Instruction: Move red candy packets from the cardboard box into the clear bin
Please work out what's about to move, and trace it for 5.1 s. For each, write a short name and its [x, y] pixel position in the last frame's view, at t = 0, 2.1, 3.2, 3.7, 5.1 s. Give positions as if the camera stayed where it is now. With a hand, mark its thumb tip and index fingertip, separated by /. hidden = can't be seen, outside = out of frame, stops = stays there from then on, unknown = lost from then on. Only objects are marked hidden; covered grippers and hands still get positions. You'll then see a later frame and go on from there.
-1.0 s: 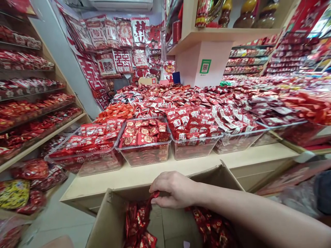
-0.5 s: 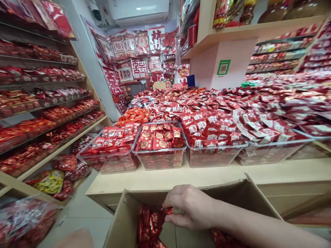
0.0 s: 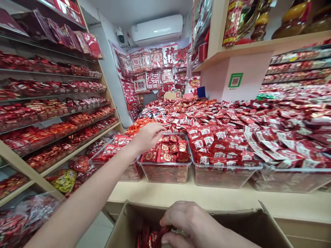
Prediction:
red candy packet: hidden hidden hidden [185, 210] [176, 208]
red candy packet: hidden hidden hidden [170, 232] [163, 210]
left hand: [164, 134]/[165, 130] [166, 216]/[175, 213] outside [181, 224]/[183, 218] [172, 208]/[167, 200]
right hand: [163, 246]/[159, 231] [177, 134]/[178, 133] outside [183, 210]/[183, 208] [180, 210]/[184, 205]

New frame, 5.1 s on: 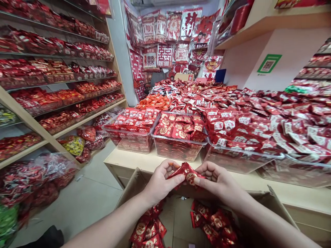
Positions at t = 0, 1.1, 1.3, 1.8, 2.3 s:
red candy packet: [189, 176] [192, 175] [186, 179] [188, 138] [170, 122]
red candy packet: [176, 176] [176, 180] [171, 190] [152, 129] hidden
left hand: [185, 176]/[180, 169] [180, 175]/[176, 167] [177, 175]/[181, 177] [163, 128]/[163, 128] [161, 124]/[164, 125]
right hand: [195, 178]/[197, 176] [196, 172]/[195, 164] [192, 175]/[196, 175] [190, 139]/[195, 138] [169, 119]/[173, 121]

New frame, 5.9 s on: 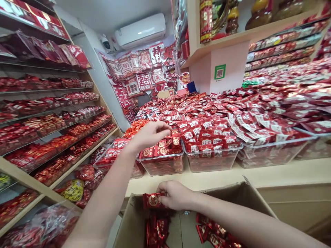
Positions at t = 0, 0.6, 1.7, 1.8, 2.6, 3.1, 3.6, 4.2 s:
red candy packet: [154, 200] [155, 204] [155, 185] [158, 172] [157, 170] [159, 171] [156, 126] [150, 136]
right hand: [163, 199]/[159, 198] [164, 200]/[160, 201] [162, 185]/[162, 186] [163, 171]/[165, 173] [162, 172]/[166, 174] [162, 172]/[165, 174] [156, 123]/[156, 121] [148, 136]/[150, 136]

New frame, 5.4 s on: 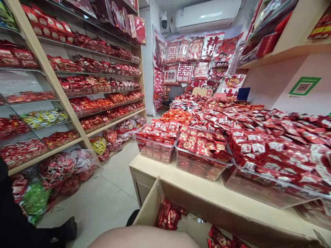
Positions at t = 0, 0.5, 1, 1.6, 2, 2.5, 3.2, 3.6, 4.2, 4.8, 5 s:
red candy packet: hidden hidden [220, 198] [217, 178] [218, 185] [212, 178] [220, 176] [217, 175] [196, 124] hidden hidden
red candy packet: hidden hidden [205, 215] [199, 201] [199, 207] [197, 203] [202, 207] [201, 206] [197, 198] [200, 189] [200, 193]
red candy packet: hidden hidden hidden [212, 203] [212, 207] [208, 204] [215, 206] [213, 203] [204, 192] [204, 180] [192, 174]

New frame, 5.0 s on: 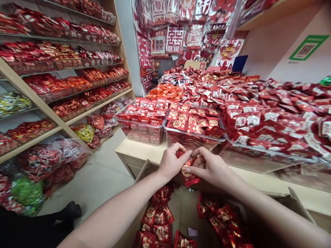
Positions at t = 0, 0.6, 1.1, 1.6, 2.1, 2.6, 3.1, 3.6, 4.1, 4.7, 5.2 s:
red candy packet: [189, 173] [206, 163] [211, 168] [214, 162] [205, 162] [210, 158] [197, 115] [202, 120] hidden hidden hidden
red candy packet: [181, 155] [191, 148] [193, 157] [195, 152] [195, 176] [188, 169] [186, 170] [185, 170] [187, 169] [193, 170] [194, 169]
left hand: [191, 151]/[187, 153] [189, 145]/[188, 141] [198, 156]/[196, 154] [196, 153]/[192, 148] [208, 167]/[202, 158] [199, 161]/[196, 155] [196, 160]/[196, 159] [197, 160]/[196, 159] [192, 155]/[194, 153] [200, 163]/[198, 157] [200, 163]/[197, 159]
right hand: [188, 169]/[195, 162] [208, 160]/[205, 159] [203, 155]/[202, 161] [210, 146]/[206, 152] [204, 148]/[206, 160] [214, 150]/[211, 149] [195, 112]/[195, 109] [202, 122]/[204, 123] [202, 146]/[208, 153] [196, 172]/[199, 178] [196, 171]/[200, 176]

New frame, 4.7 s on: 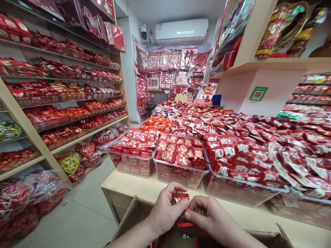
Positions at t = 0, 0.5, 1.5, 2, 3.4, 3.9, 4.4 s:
red candy packet: [182, 209] [183, 207] [188, 146] [187, 147] hidden hidden hidden
left hand: [189, 201]/[186, 193] [188, 200]/[186, 195] [182, 152]/[185, 152] [180, 150]/[183, 151] outside [193, 245]/[194, 232] [191, 205]/[191, 196]
right hand: [185, 211]/[190, 219] [186, 211]/[190, 217] [198, 146]/[196, 143] [187, 149]/[191, 146] outside [194, 228]/[184, 210] [194, 200]/[197, 197]

